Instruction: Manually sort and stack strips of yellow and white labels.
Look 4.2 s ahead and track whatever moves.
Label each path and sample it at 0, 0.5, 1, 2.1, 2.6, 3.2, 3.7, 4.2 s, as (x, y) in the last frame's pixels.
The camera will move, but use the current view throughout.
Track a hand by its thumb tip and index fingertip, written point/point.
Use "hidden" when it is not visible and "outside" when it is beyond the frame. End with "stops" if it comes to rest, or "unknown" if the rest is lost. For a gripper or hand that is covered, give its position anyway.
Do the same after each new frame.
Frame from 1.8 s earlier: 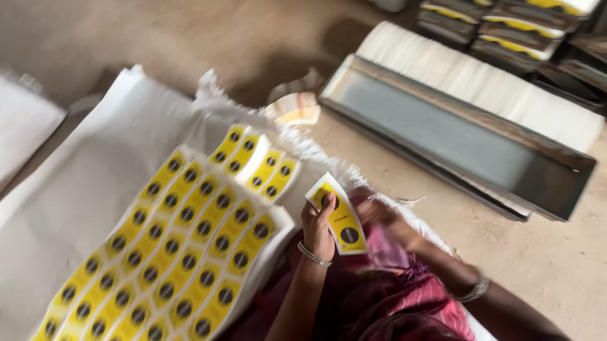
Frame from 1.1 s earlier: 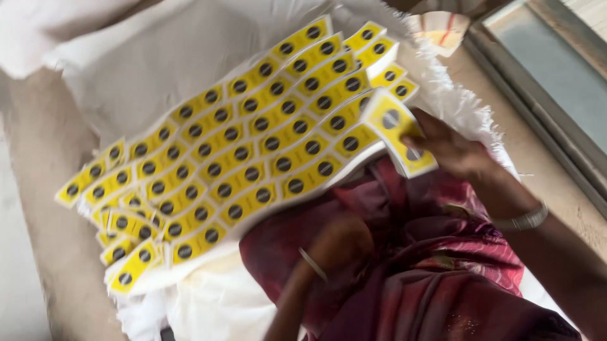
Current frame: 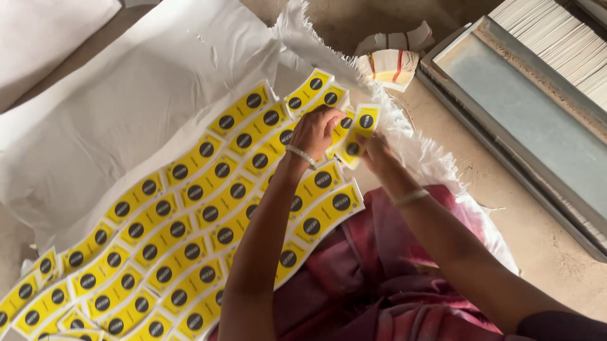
long grey metal tray: (526, 118) (526, 118) (526, 118) (526, 118) (526, 118) (526, 118) (526, 118) (600, 182)
stack of yellow labels: (358, 135) (478, 51) (490, 26) (476, 11) stops
rubber-banded bundle of paper: (387, 68) (387, 68) (387, 68) (391, 49) (386, 57) (399, 23) (423, 30) (423, 30)
frayed white woven sack: (398, 133) (398, 133) (398, 133) (383, 92) (399, 52) (410, 13) (442, 103) outside
left hand: (336, 118)/(340, 115) (330, 109)/(334, 106) (334, 109)/(334, 103) (383, 134)/(358, 125) (387, 132)/(367, 131) (413, 117)/(405, 106) (435, 122)/(426, 119) (466, 251)/(461, 234)
right hand: (360, 131)/(361, 123) (474, 54)/(493, 53) (471, 45)/(497, 33) (376, 76)/(364, 56) (371, 93)/(360, 82) (382, 58)/(363, 50) (473, 237)/(469, 214) (539, 202)/(567, 185)

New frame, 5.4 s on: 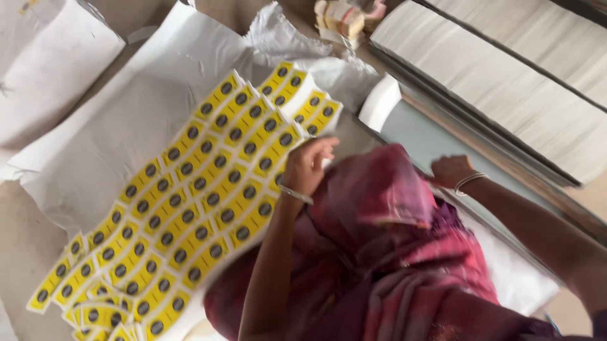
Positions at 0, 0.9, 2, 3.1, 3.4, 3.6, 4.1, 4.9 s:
long grey metal tray: (484, 185) (461, 150) stops
stack of yellow labels: (322, 118) (319, 102) (373, 108) (383, 106) (385, 101) (444, 77) (364, 89) (444, 118)
stack of yellow labels: (308, 110) hidden (311, 126) (321, 126) (348, 123) (367, 121) hidden hidden
left hand: (323, 150)/(332, 139) (322, 100)/(328, 93) (315, 115)/(324, 104) (326, 134)/(318, 112) (364, 153)/(364, 145) (380, 123)/(381, 109) (350, 72)/(381, 80) (397, 151)/(393, 129)
right hand: (419, 179)/(434, 174) (324, 104)/(331, 102) (401, 126)/(395, 119) (401, 129)/(401, 114) (409, 124)/(409, 110) (462, 106)/(463, 90) (364, 88)/(366, 66) (438, 152)/(454, 117)

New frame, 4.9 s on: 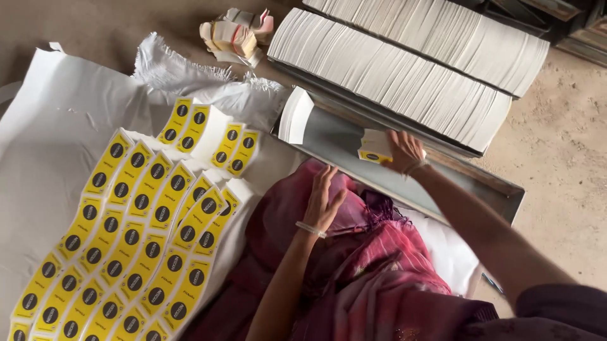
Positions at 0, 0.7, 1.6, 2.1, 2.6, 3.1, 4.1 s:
stack of yellow labels: (377, 147) (374, 149) (351, 116) (331, 115) (332, 118) (330, 128) (333, 117)
left hand: (345, 189)/(334, 165) (351, 198)/(346, 177) (288, 118)/(285, 112) (294, 117)/(274, 116) (326, 130)/(313, 108) (294, 159)/(289, 157) (244, 204)/(239, 182)
right hand: (383, 165)/(386, 129) (386, 163)/(381, 134) (333, 123)/(365, 116) (332, 120)/(348, 118) (325, 135)/(337, 129) (316, 162)/(344, 121) (304, 127)/(308, 112)

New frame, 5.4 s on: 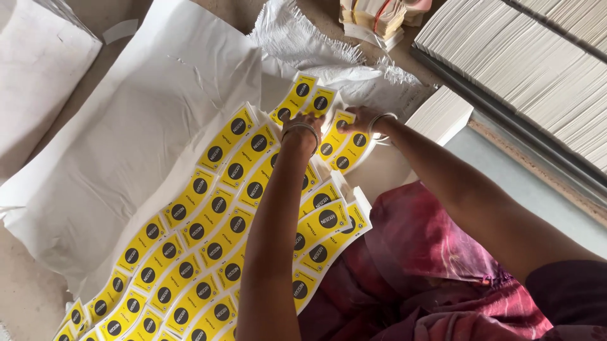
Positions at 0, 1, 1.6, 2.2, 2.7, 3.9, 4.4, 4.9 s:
stack of yellow labels: (345, 144) (382, 164) (370, 290) outside outside outside outside outside
left hand: (317, 137)/(324, 115) (383, 163)/(365, 142) (338, 243)/(334, 212) (262, 283)/(259, 249) outside/(191, 319) outside (248, 321)/(207, 298) (264, 321)/(184, 325)
right hand: (340, 131)/(342, 118) (426, 159)/(430, 93) (382, 252)/(383, 230) outside/(347, 313) (282, 336)/(245, 305) (282, 285)/(229, 277) (283, 268)/(233, 268) (270, 309)/(225, 309)

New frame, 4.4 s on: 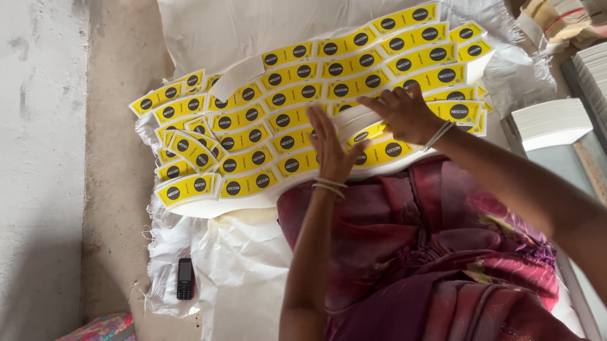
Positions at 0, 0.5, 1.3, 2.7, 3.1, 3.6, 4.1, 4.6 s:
stack of yellow labels: (358, 126) (352, 130) (359, 133) (582, 143) (583, 141) outside hidden hidden
stack of yellow labels: hidden hidden hidden (478, 46) (478, 46) (478, 46) (460, 56) (464, 54)
left hand: (351, 137)/(324, 109) (355, 151)/(319, 97) (347, 152)/(326, 111) (507, 168)/(520, 142) (506, 167)/(523, 143) (466, 24)/(473, 22) (476, 47)/(461, 39) (478, 46)/(462, 41)
right hand: (383, 134)/(361, 99) (375, 137)/(353, 109) (373, 149)/(367, 122) (536, 145)/(560, 167) (520, 155)/(559, 171) (478, 62)/(489, 58) (470, 61)/(479, 60) (467, 65)/(472, 65)

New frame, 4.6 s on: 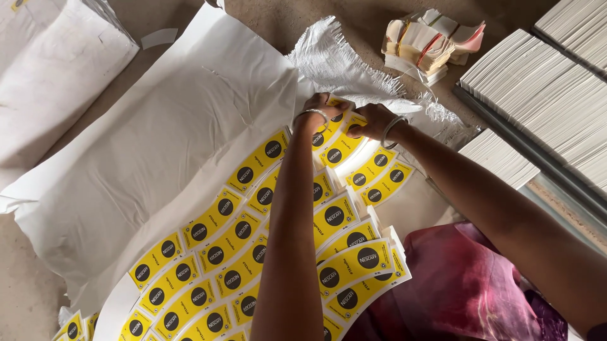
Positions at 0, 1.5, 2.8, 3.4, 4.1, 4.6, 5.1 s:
stack of yellow labels: (337, 134) (402, 125) outside outside outside (565, 285) (524, 222)
left hand: (349, 107)/(333, 101) (381, 79)/(392, 87) (285, 331)/(221, 323) outside outside outside/(412, 318) outside/(501, 321)
right hand: (348, 137)/(355, 127) (406, 103)/(408, 66) (267, 311)/(261, 309) (292, 336)/(267, 298) (304, 331)/(277, 321) (534, 275)/(550, 260) (501, 209)/(539, 220)

